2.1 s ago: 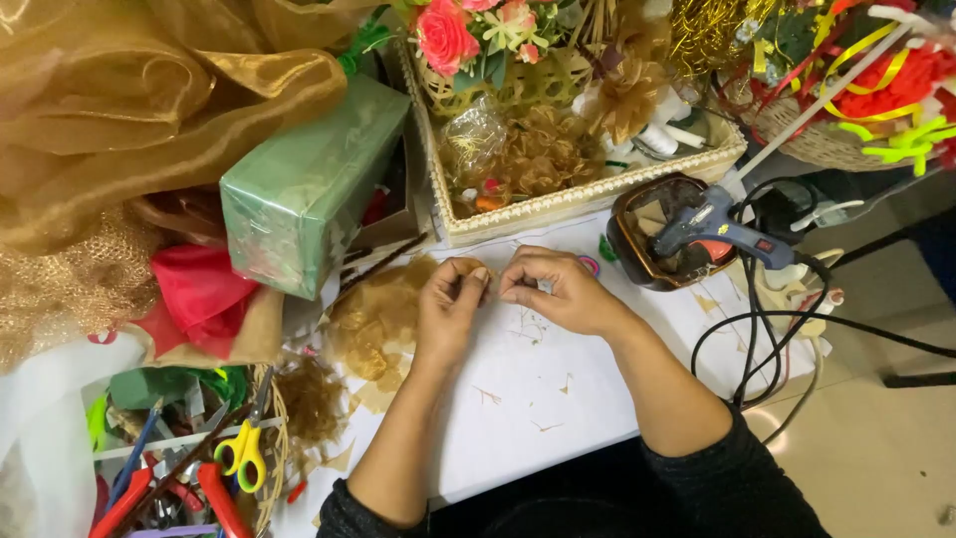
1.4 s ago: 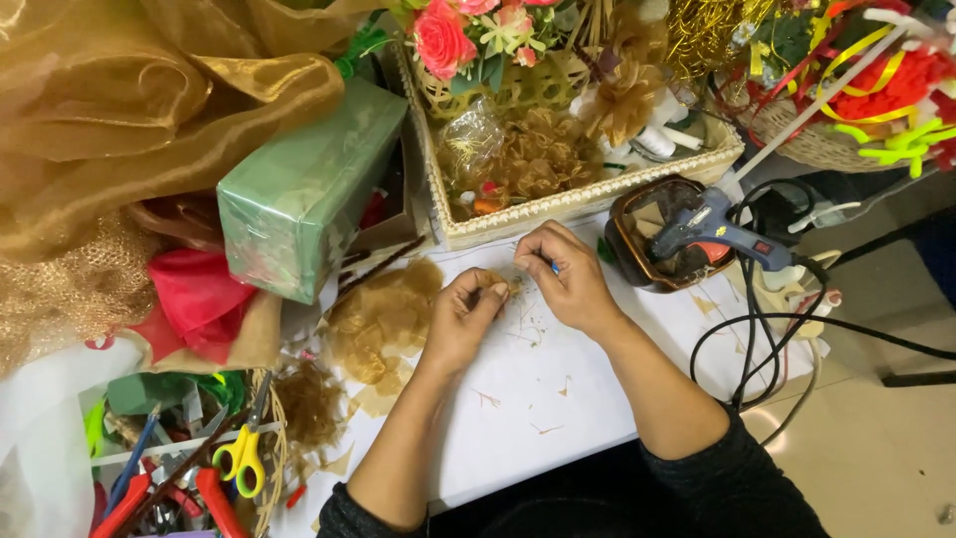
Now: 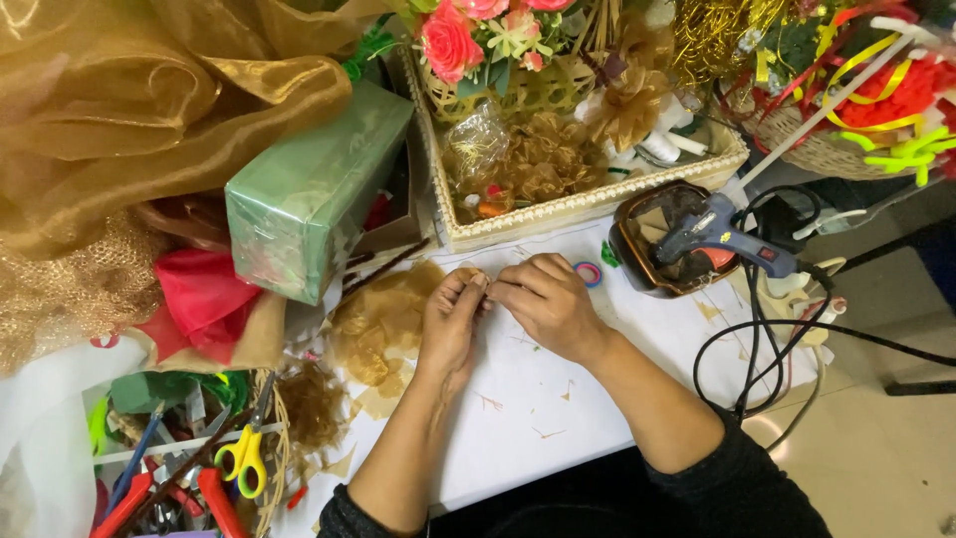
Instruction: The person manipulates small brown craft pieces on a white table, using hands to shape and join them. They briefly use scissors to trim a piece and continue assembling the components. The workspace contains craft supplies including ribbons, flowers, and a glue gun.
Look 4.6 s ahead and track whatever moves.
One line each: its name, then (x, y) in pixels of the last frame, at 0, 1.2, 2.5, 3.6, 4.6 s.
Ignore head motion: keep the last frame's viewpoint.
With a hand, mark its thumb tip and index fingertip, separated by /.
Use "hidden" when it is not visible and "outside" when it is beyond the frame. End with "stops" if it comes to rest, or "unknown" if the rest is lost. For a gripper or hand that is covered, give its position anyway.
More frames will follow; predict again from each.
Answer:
small brown fabric craft piece: (484, 287) (504, 290) stops
left hand: (483, 274)/(483, 284) (497, 282)/(504, 287) (507, 286)/(511, 287) (508, 290)/(508, 278) (505, 286)/(502, 276)
right hand: (495, 288)/(493, 295) (512, 286)/(504, 270) (512, 284)/(511, 276) (515, 264)/(516, 268) (513, 274)/(511, 279)

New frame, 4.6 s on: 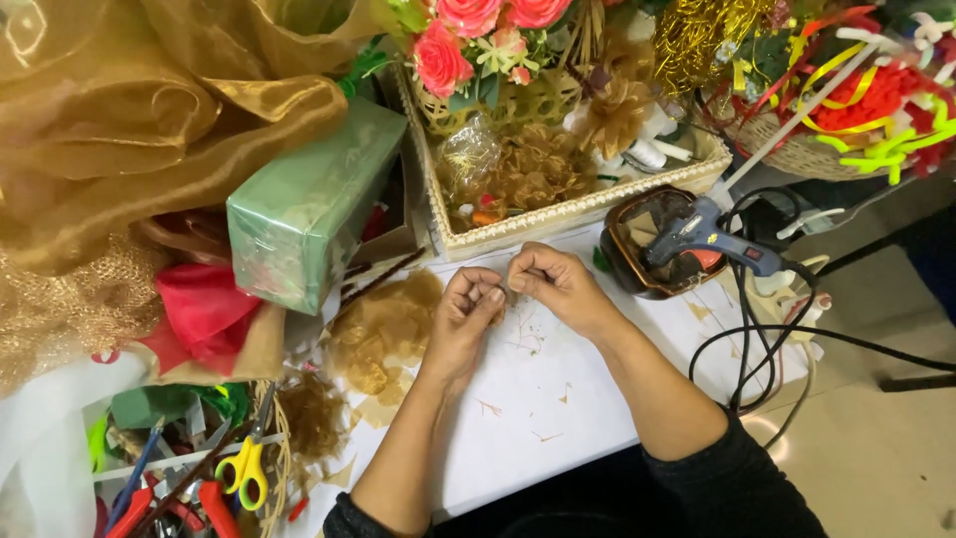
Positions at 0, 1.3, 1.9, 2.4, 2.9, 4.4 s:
left hand: (500, 291)/(497, 281) (498, 287)/(501, 283) (493, 287)/(496, 282) (484, 283)/(487, 288) stops
right hand: (507, 278)/(506, 283) (502, 276)/(502, 263) (496, 277)/(494, 272) (500, 270)/(499, 280) stops

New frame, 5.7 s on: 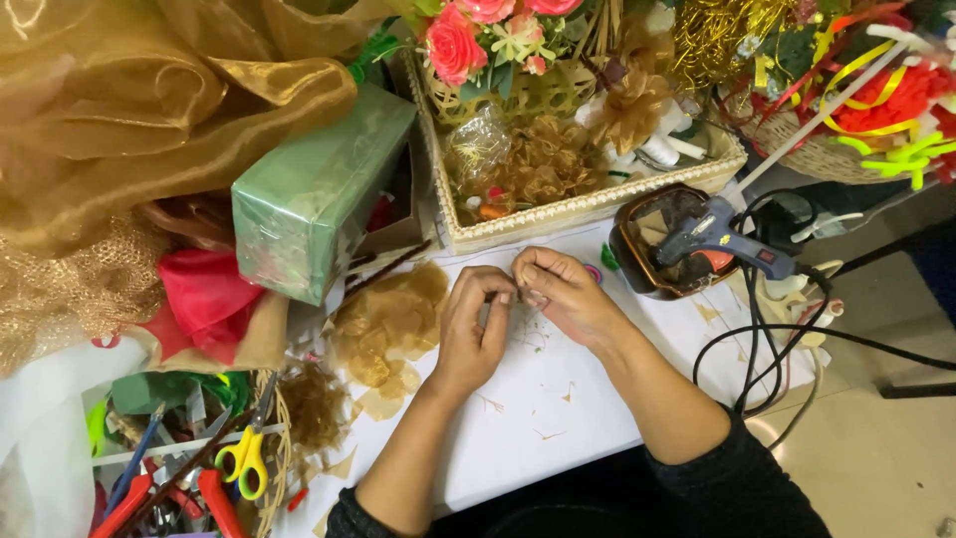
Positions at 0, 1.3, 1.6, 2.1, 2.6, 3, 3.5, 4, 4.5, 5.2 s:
small brown fabric craft piece: (515, 291) (485, 286) (478, 282) (466, 280) (474, 282) (471, 281) (473, 281) (486, 285) (495, 289) (496, 293)
small blue and pink scissors: (592, 275) (592, 275) (592, 275) (592, 275) (592, 275) (592, 275) (559, 277) (591, 276) stops
left hand: (502, 288)/(513, 290) (467, 273)/(479, 280) (456, 268)/(466, 272) (443, 264)/(454, 269) (452, 266)/(463, 272) (453, 265)/(464, 272) (453, 269)/(463, 271) (472, 272)/(483, 278) (484, 276)/(493, 270) (500, 289)/(499, 270)
right hand: (520, 269)/(517, 280) (505, 277)/(507, 282) (507, 275)/(510, 281) (509, 280)/(505, 284) (510, 274)/(507, 277) (510, 271)/(508, 271) (545, 241)/(535, 227) (513, 267)/(500, 264) (501, 282)/(502, 276) (503, 282)/(502, 280)

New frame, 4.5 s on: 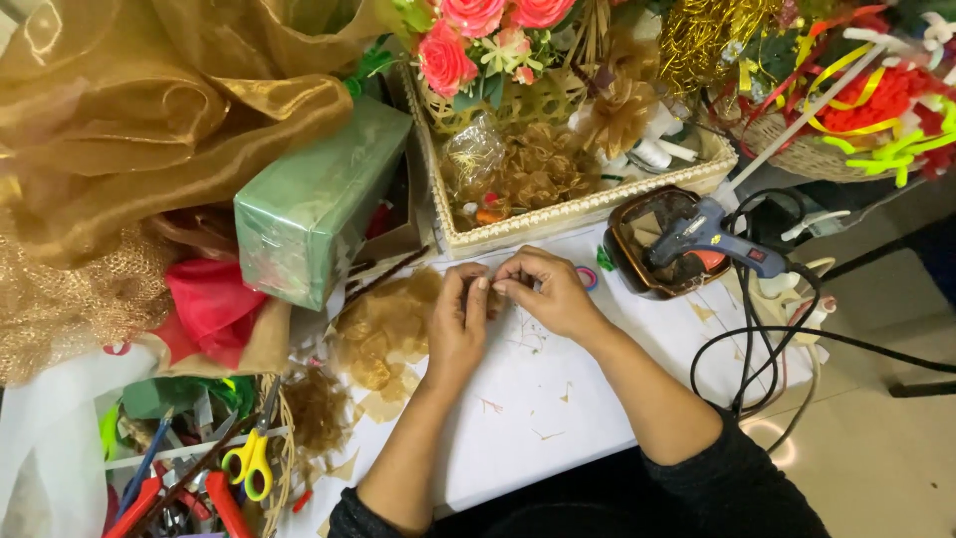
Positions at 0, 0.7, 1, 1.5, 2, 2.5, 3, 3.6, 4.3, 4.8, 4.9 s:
left hand: (481, 280)/(489, 273) (496, 292)/(496, 274) (500, 294)/(505, 282) (494, 295)/(505, 290) (495, 291)/(494, 285) (492, 280)/(495, 277) (500, 287)/(503, 280) (497, 284)/(502, 276) (491, 280)/(492, 287) stops
right hand: (497, 285)/(498, 279) (499, 285)/(498, 283) (505, 278)/(505, 277) (503, 294)/(503, 291) (502, 294)/(502, 293) (503, 282)/(505, 281) (505, 278)/(510, 257) (501, 271)/(499, 269) (506, 274)/(500, 277) stops

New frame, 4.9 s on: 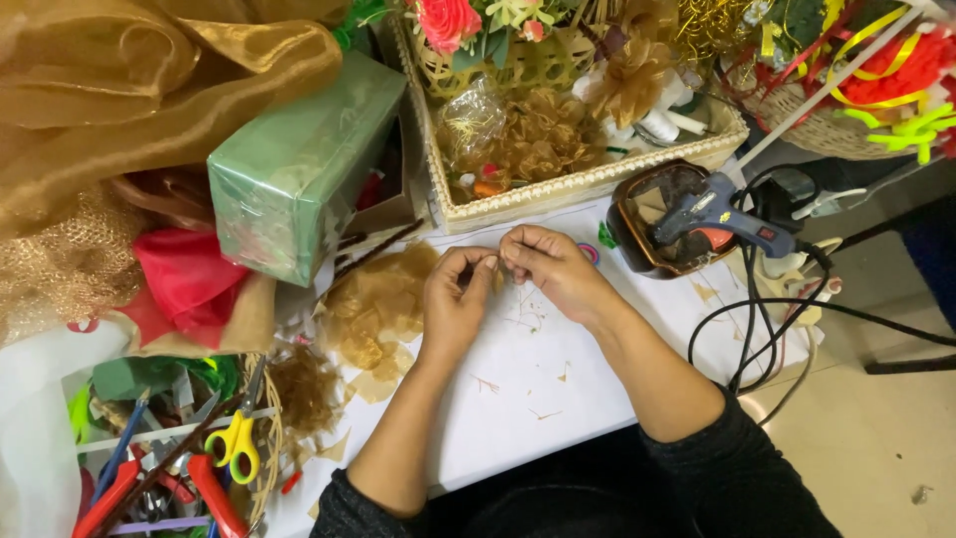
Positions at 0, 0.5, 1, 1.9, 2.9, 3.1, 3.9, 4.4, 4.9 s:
small brown fabric craft piece: (499, 275) (497, 266) (499, 263) (486, 263) (488, 263) (489, 263) (487, 264) (489, 269) (485, 260)
left hand: (491, 257)/(497, 260) (492, 264)/(493, 259) (494, 267)/(494, 265) (482, 264)/(482, 268) (486, 267)/(484, 273) (481, 267)/(481, 270) (474, 269)/(473, 273) (475, 271)/(473, 277) (474, 267)/(475, 269)

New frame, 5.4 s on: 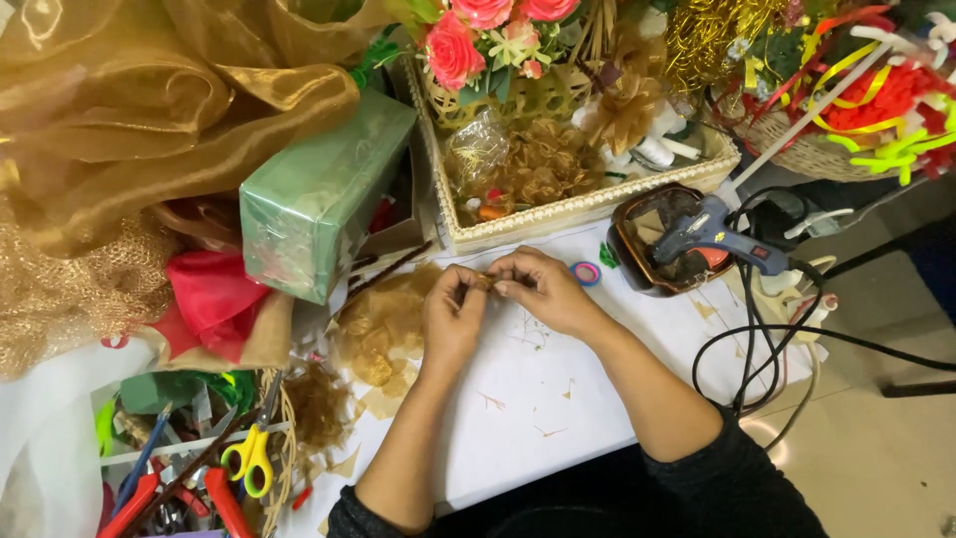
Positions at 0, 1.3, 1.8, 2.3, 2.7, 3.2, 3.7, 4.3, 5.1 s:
small brown fabric craft piece: (487, 279) (505, 274) (504, 278) (509, 274) (512, 278) (502, 278) stops
right hand: (498, 284)/(491, 273) (503, 271)/(504, 258) (504, 272)/(509, 262) (507, 268)/(512, 259) (506, 271)/(511, 263) (505, 276)/(506, 265) stops

